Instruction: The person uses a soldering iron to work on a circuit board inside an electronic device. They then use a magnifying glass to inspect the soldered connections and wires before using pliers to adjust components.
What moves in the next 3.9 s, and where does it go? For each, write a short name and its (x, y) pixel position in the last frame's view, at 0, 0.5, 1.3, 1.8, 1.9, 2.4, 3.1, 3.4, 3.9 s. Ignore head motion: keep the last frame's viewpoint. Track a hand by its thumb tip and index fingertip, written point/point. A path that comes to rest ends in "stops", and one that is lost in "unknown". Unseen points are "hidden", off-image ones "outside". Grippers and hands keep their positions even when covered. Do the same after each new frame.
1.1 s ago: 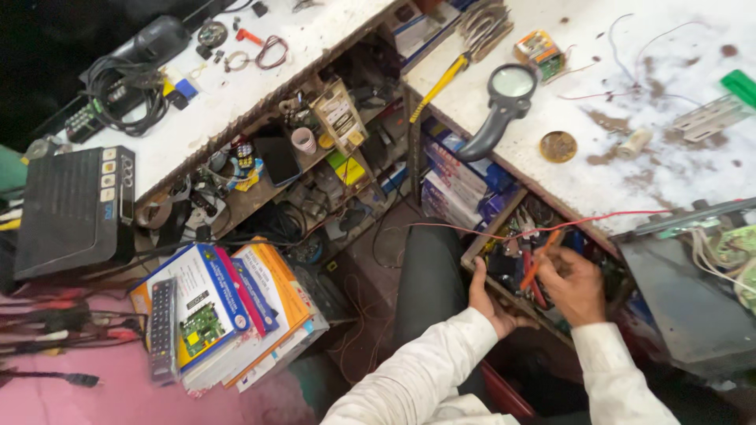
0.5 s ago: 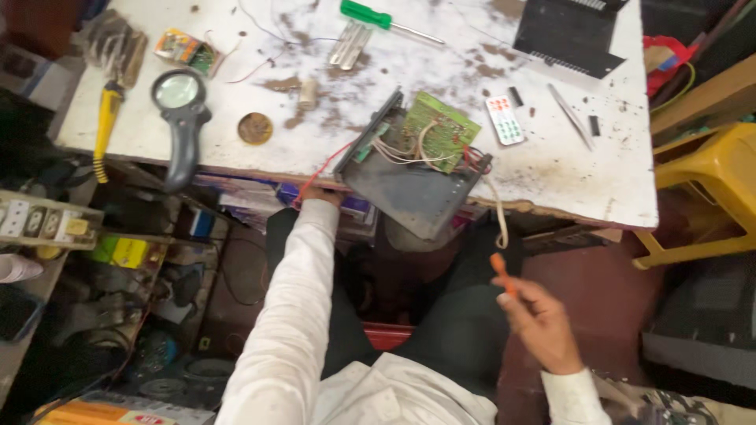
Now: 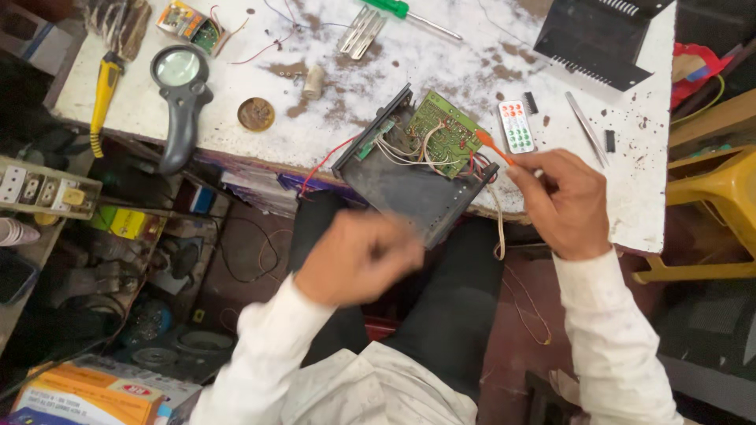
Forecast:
orange toothbrush: (503, 156) (485, 149) (513, 140) (509, 131) (493, 149) (486, 148) (527, 125) (534, 134) (483, 139)
left hand: (412, 256)/(409, 246) (468, 172)/(445, 96) (468, 178)/(448, 102) (468, 175)/(445, 101) (467, 177)/(446, 103) (466, 178)/(444, 104) (467, 179)/(464, 120) (465, 178)/(454, 129) (464, 173)/(441, 123)
right hand: (517, 173)/(518, 163) (500, 152)/(501, 147) (516, 152)/(523, 162) (513, 146)/(514, 152) (509, 146)/(513, 158) (502, 145)/(509, 159) (534, 137)/(537, 137) (534, 147)/(537, 154) (494, 144)/(499, 145)

